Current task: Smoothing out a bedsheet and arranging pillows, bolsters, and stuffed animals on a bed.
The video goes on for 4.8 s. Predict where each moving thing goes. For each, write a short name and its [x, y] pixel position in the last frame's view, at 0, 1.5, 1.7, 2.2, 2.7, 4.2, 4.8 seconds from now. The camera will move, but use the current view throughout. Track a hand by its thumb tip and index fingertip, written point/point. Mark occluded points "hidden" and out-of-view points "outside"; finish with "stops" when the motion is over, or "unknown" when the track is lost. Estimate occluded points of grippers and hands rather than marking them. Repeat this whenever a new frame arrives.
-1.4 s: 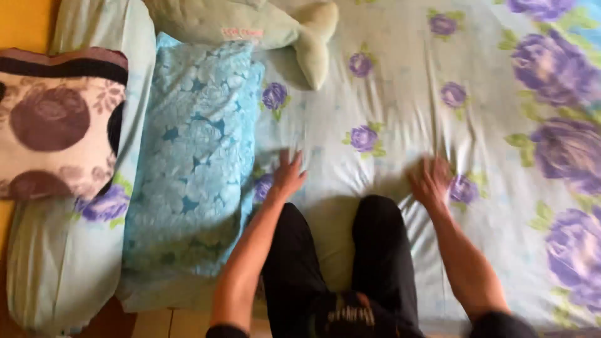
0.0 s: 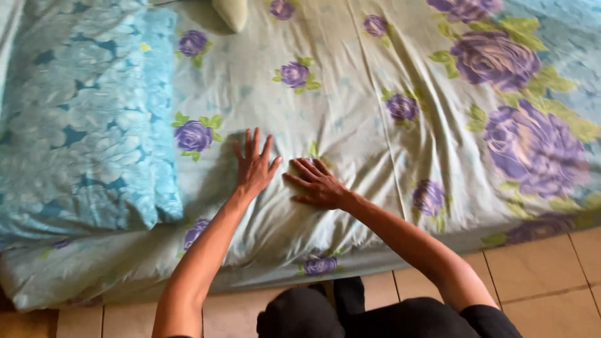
light blue floral bedsheet: [385, 66] [440, 15] [448, 18] [414, 40] [422, 39] [443, 17] [443, 17]
left hand: [279, 158]/[270, 136] [378, 121]/[366, 103] [385, 129]/[373, 113] [359, 154]/[351, 142] [356, 164]/[359, 169] [423, 122]/[416, 105] [351, 142]/[334, 126]
right hand: [302, 187]/[298, 170] [418, 113]/[416, 92] [479, 92]/[485, 68] [493, 96]/[490, 84] [409, 149]/[418, 136] [477, 108]/[482, 87] [411, 109]/[409, 85]

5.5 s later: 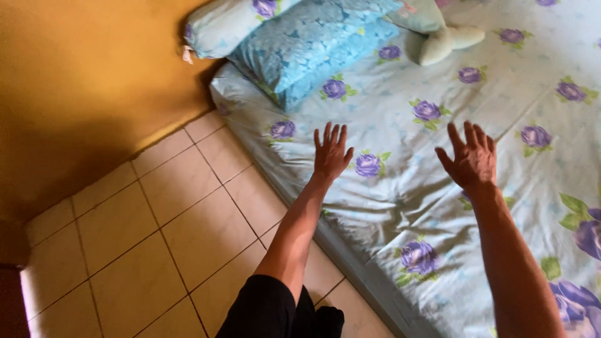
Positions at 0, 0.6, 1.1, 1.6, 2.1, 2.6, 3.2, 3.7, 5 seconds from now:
left hand: [353, 147]/[345, 125] [344, 140]/[334, 119] [406, 153]/[402, 131] [451, 163]/[449, 155] [447, 164]/[446, 151] [427, 159]/[426, 138] [427, 163]/[426, 144] [429, 163]/[431, 141] unknown
right hand: [437, 149]/[452, 122] [447, 162]/[460, 138] [496, 175]/[511, 154] [582, 228]/[597, 224] [568, 221]/[582, 219] [500, 190]/[520, 171] [507, 204]/[527, 189] [492, 195]/[507, 181] unknown

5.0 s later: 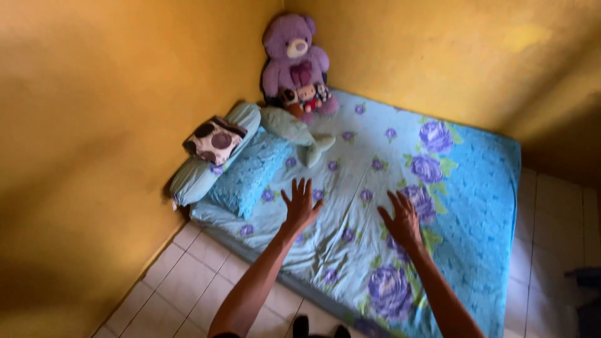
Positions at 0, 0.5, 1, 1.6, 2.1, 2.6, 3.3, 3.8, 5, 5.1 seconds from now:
left hand: [323, 201]/[310, 181] [335, 200]/[325, 179] [341, 219]/[333, 197] [310, 181]/[303, 165] [311, 150]/[305, 135] [334, 85]/[327, 72] [331, 33]/[319, 28] [324, 31]/[313, 26] [310, 75]/[303, 72] [301, 65]/[295, 61]
right hand: [378, 208]/[387, 191] [378, 202]/[387, 186] [375, 217]/[379, 202] [340, 178]/[344, 167] [334, 142]/[338, 133] [365, 66]/[364, 61] [351, 10]/[348, 9] [339, 2]/[334, 2] [318, 42]/[315, 39] [314, 32]/[312, 27]

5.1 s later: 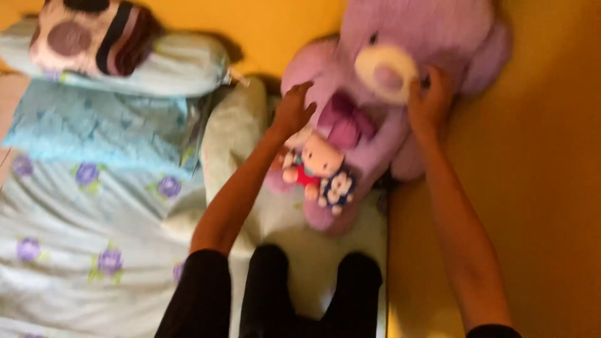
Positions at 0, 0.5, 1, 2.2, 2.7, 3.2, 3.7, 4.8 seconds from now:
large purple teddy bear: [376, 94] [373, 113] [371, 112] [367, 104] [365, 113] [371, 101] [363, 115] [363, 115]
Hello Kitty plush in red: [316, 162] [316, 162] [316, 162] [316, 162] [316, 162] [316, 162] [319, 165] [303, 165]
small blue Doraemon plush: [336, 190] [336, 190] [336, 190] [336, 190] [336, 190] [336, 190] [335, 190] [320, 198]
left hand: [314, 104]/[311, 84] [370, 6]/outside outside [416, 5]/outside outside [383, 25]/[379, 1] [313, 176]/[307, 163] [294, 183]/[286, 181]
right hand: [414, 82]/[424, 70] [417, 10]/outside [421, 20]/[418, 8] [454, 43]/[470, 15] [464, 37]/[461, 39] [426, 49]/[447, 32] [336, 180]/[348, 165] [314, 171]/[323, 158]

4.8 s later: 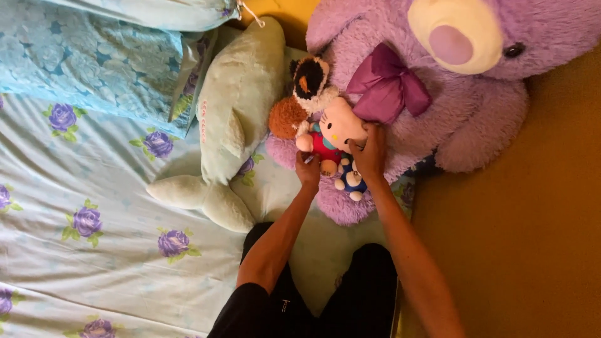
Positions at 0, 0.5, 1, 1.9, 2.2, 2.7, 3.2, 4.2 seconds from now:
Hello Kitty plush in red: [335, 131] [338, 131] [344, 131] [344, 128] [344, 126] [346, 128] stops
small blue Doraemon plush: [353, 178] [353, 178] [371, 168] [378, 170] [377, 169] [376, 164] stops
left hand: [317, 152]/[308, 149] [317, 153]/[306, 149] [355, 176]/[345, 170] [346, 162]/[339, 157] [352, 151]/[342, 149] [353, 159]/[346, 151] [349, 150]/[351, 141] [354, 159]/[357, 144]
right hand: [350, 141]/[365, 125] [363, 144]/[371, 135] [374, 158]/[384, 151] [374, 161]/[394, 148] [377, 161]/[395, 152] [374, 157]/[394, 151] stops

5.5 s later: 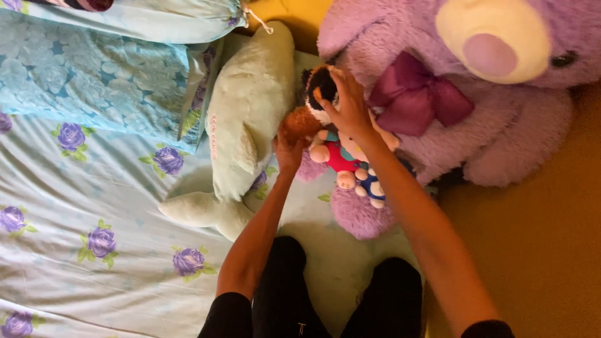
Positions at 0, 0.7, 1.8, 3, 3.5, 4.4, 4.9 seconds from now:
Hello Kitty plush in red: [346, 153] [346, 153] [346, 153] [346, 153] [353, 137] [365, 139] [365, 139]
small blue Doraemon plush: [374, 185] [374, 185] [374, 185] [374, 185] [374, 185] [400, 181] [405, 184]
brown, black and white fuzzy plush: [315, 105] [320, 92] [320, 92] [320, 112] stops
pale green dolphin plush: [247, 117] [251, 110] [249, 98] [252, 104] stops
left hand: [301, 138]/[282, 122] [274, 143]/[254, 118] [224, 128]/[219, 127] [315, 143]/[307, 118] [321, 156]/[321, 146] [372, 185]/[369, 178] [386, 204]/[376, 188]
right hand: [320, 101]/[331, 71] [298, 109]/[298, 103] [262, 113]/[272, 91] [325, 107]/[331, 79] [366, 139]/[372, 121] [399, 169]/[410, 152] [398, 191]/[409, 151]

